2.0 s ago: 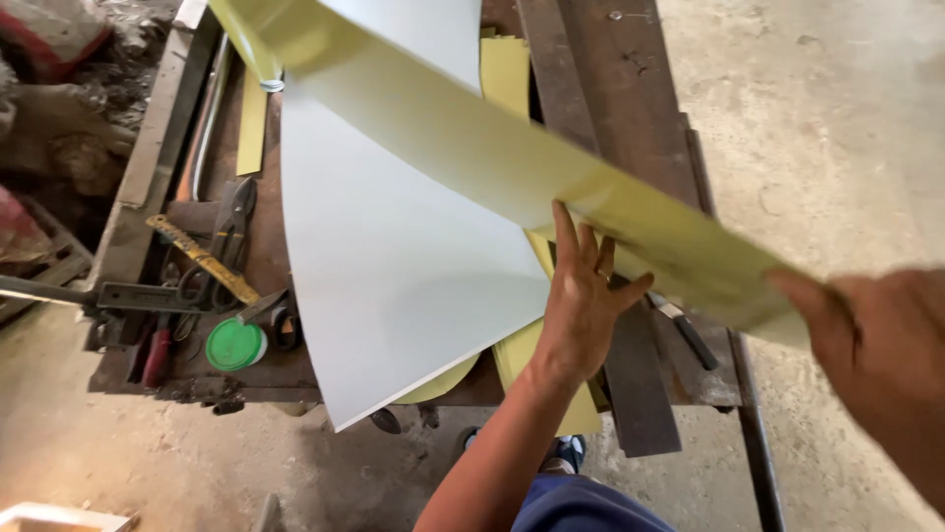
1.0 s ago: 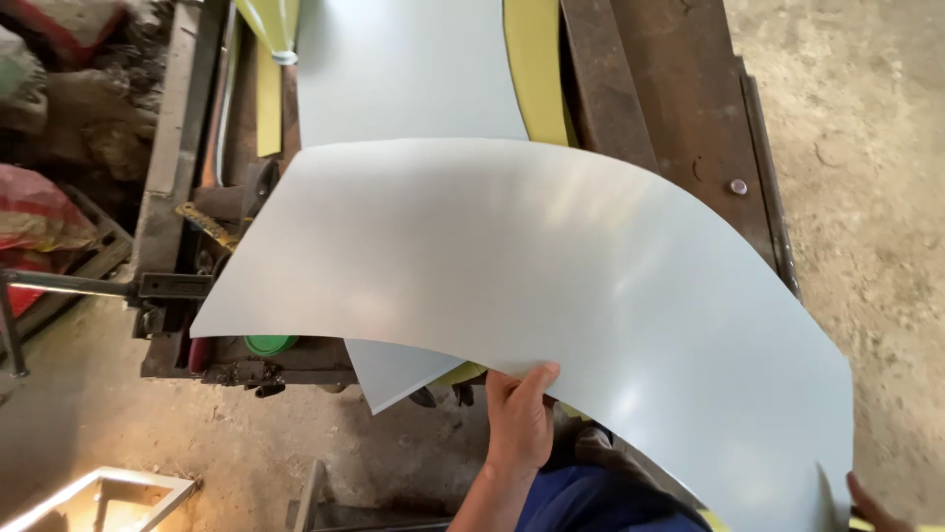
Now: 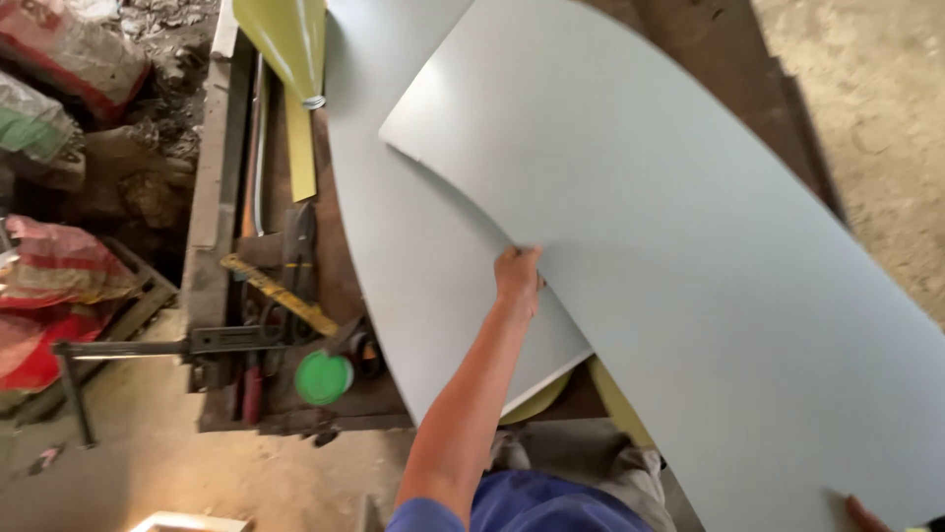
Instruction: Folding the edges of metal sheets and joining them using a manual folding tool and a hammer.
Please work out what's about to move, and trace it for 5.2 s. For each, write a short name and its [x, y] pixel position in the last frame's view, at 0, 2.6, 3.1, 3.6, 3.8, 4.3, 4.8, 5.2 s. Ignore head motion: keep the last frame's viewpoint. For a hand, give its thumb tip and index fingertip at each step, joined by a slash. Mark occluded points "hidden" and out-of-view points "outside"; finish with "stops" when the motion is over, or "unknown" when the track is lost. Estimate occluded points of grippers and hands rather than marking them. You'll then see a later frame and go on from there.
curved metal sheet, grey on one side and yellow on the other: [672, 236] [705, 234] [683, 199] [545, 207] [580, 168] [589, 171] [562, 207] [583, 270]
left hand: [535, 249]/[532, 248] [408, 217]/[359, 222] [392, 406]/[382, 411] [566, 514]/[553, 484] [608, 457]/[644, 468] [515, 386]/[519, 382] [487, 367]/[490, 389] [559, 444]/[573, 458]

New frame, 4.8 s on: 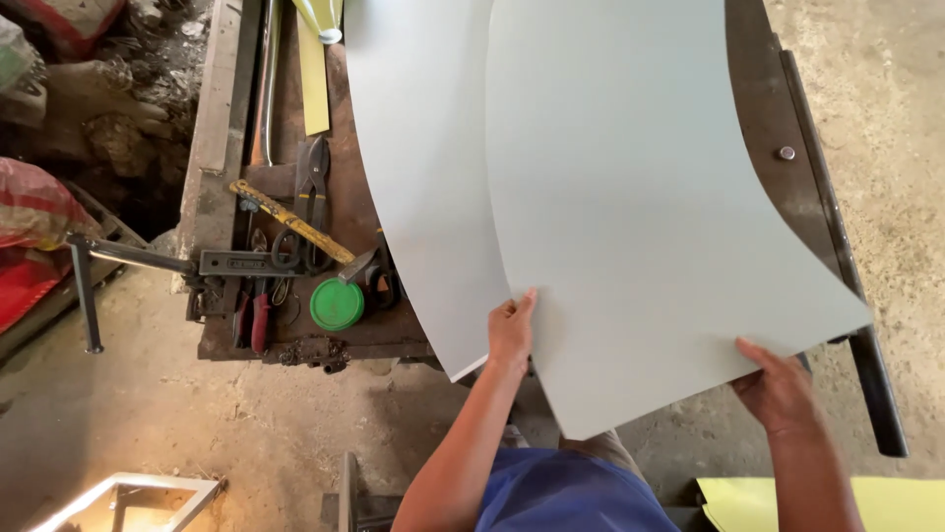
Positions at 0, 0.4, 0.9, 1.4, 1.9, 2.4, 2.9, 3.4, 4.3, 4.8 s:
curved metal sheet, grey on one side and yellow on the other: [613, 126] [629, 189] [624, 164] [623, 142] [590, 118] [534, 103] [525, 141] [515, 113] [553, 161] [623, 158]
left hand: [532, 289]/[533, 313] [613, 352]/[623, 367] [554, 350]/[564, 369] [549, 326]/[563, 347] [563, 295]/[556, 300] [485, 283]/[495, 295] [447, 277]/[460, 298] [452, 281]/[461, 293] [457, 269]/[465, 280] [466, 219]/[478, 236]
right hand: [741, 340]/[744, 316] [787, 388]/[773, 369] [770, 390]/[756, 385] [798, 395]/[786, 398] [709, 322]/[703, 314] [621, 320]/[603, 330] [603, 314]/[588, 328] [595, 305]/[582, 323] [601, 297]/[589, 311] [802, 264]/[809, 272]

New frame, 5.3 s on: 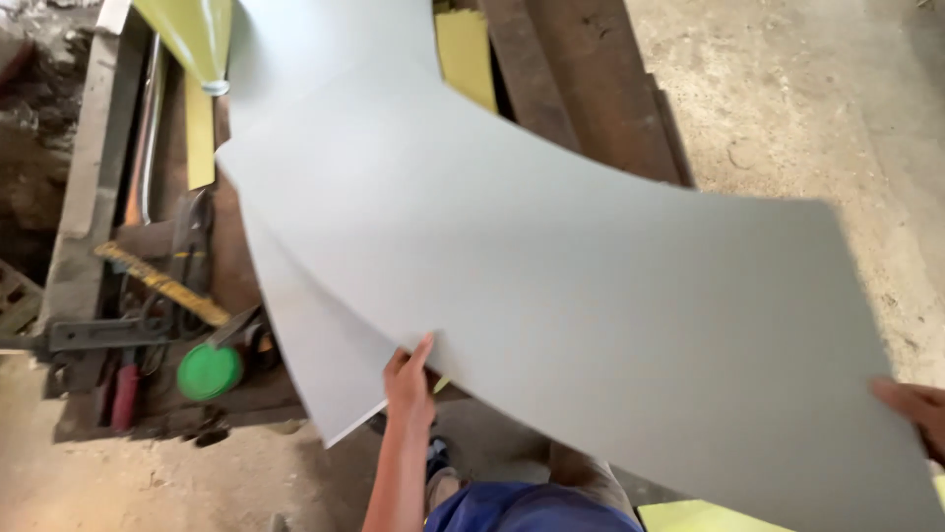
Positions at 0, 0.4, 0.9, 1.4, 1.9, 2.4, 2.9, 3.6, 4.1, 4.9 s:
curved metal sheet, grey on one side and yellow on the other: [554, 281] [501, 298] [474, 280] [400, 284] [386, 273] [415, 269] [416, 260] [446, 243] [449, 235] [433, 239]
left hand: [426, 335]/[426, 337] [463, 396]/[463, 403] [465, 390]/[468, 399] [349, 402]/[346, 409] [453, 306]/[426, 295] [647, 273]/[611, 198] [647, 277]/[615, 200] [652, 271]/[624, 194] stops

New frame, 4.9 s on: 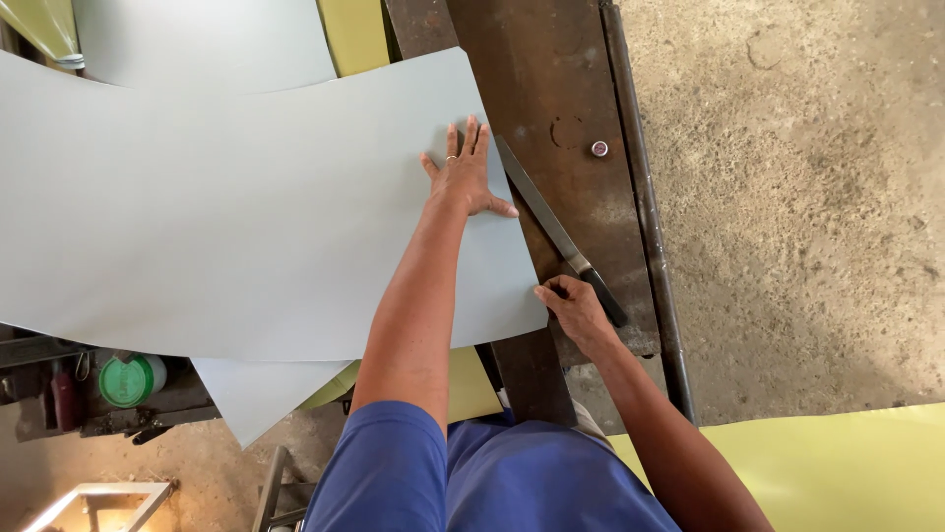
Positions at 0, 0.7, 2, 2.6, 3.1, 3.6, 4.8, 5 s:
curved metal sheet, grey on one side and yellow on the other: [229, 222] [216, 232] [271, 224] [279, 227] [269, 230] [248, 219] [230, 205] [229, 204]
flat steel bar tool with black handle: [557, 232] [557, 232] [569, 321] [562, 338] [571, 322] [574, 272] [569, 123] [518, 179]
left hand: [512, 224]/[485, 126] [511, 310]/[477, 199] [524, 318]/[492, 206] [526, 316]/[491, 207] [525, 317]/[489, 207] [522, 321]/[485, 209] [482, 199]/[451, 92] [480, 202]/[451, 94]
right hand: [537, 289]/[540, 296] [526, 285]/[534, 287] [597, 368]/[600, 404] [597, 380]/[606, 414] [590, 368]/[603, 389] [584, 326]/[595, 350] [569, 213]/[574, 239] [534, 213]/[546, 243]

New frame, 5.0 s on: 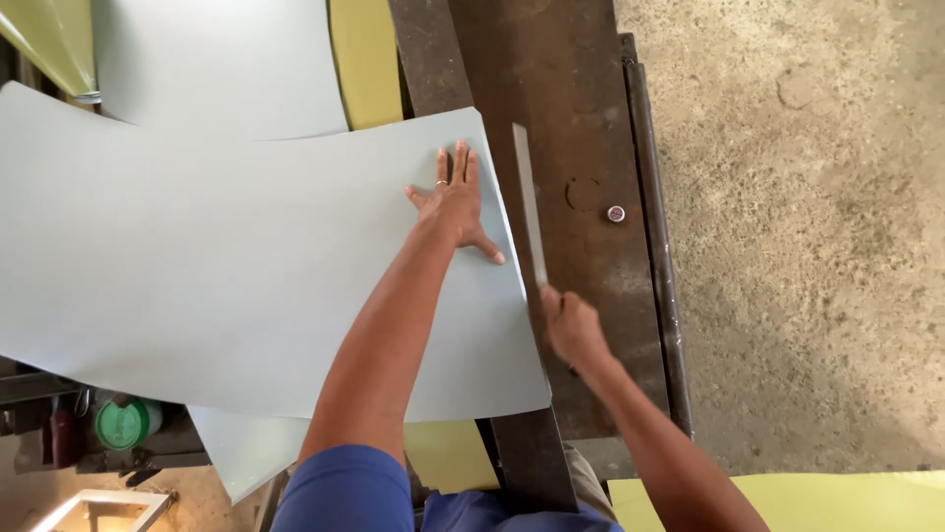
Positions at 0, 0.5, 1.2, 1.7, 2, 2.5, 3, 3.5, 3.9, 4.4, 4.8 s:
curved metal sheet, grey on one side and yellow on the other: [229, 270] [226, 278] [229, 259] [241, 272] [223, 292] [228, 304] [238, 307] [223, 294] [220, 290] [243, 288] [237, 276]
flat steel bar tool with black handle: [536, 248] [516, 246] [518, 293] [552, 326] [538, 320] [670, 333] [592, 405] [554, 398] [543, 345] [553, 328] [528, 295]
left hand: [494, 272]/[469, 155] [489, 276]/[467, 161] [487, 270]/[467, 154] [491, 273]/[464, 156] [499, 309]/[470, 204] [522, 404]/[494, 284] [522, 405]/[492, 283] [519, 402]/[493, 280] [520, 401]/[496, 279] [503, 275]/[482, 163] [499, 268]/[476, 152]
right hand: [551, 286]/[562, 317] [538, 261]/[546, 286] [560, 323]/[556, 346] [557, 379]/[570, 409] [534, 381]/[564, 393] [628, 415]/[620, 442] [615, 453]/[605, 481] [592, 442]/[594, 463] [556, 387]/[559, 418] [561, 377]/[576, 403] [569, 313]/[567, 348]

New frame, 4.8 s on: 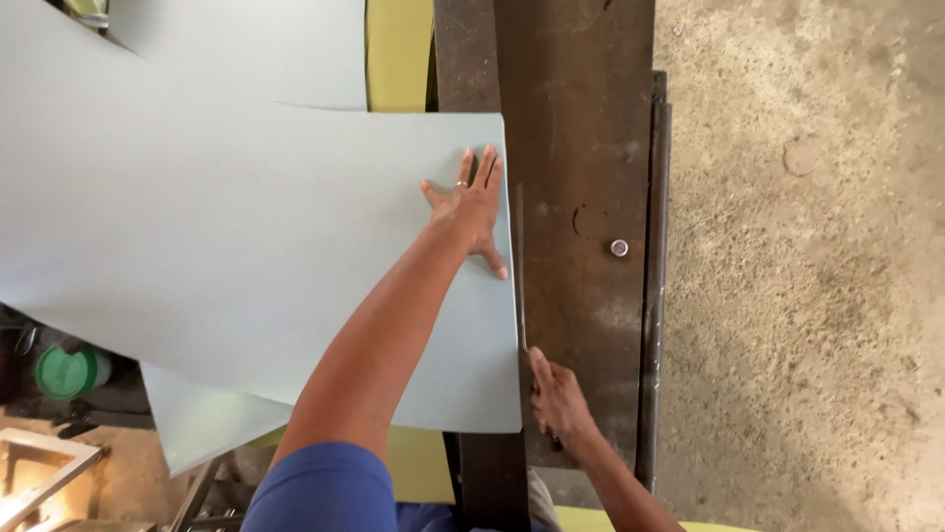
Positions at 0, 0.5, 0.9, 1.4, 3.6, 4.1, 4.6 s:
curved metal sheet, grey on one side and yellow on the other: [222, 239] [224, 239] [216, 247] [179, 280] [129, 316] [73, 295] [101, 262]
flat steel bar tool with black handle: [523, 313] [568, 225] [525, 274] [519, 271] hidden [550, 228] [550, 228]
left hand: [500, 282]/[500, 157] [495, 285]/[497, 161] [494, 285]/[497, 162] [465, 473]/[441, 352] unknown
right hand: [561, 340]/[552, 375] [570, 266]/[561, 302] [537, 314]/[548, 331] [498, 355]/[511, 361] [687, 413]/[681, 433] [545, 358]/[550, 369] [530, 352]/[536, 359]

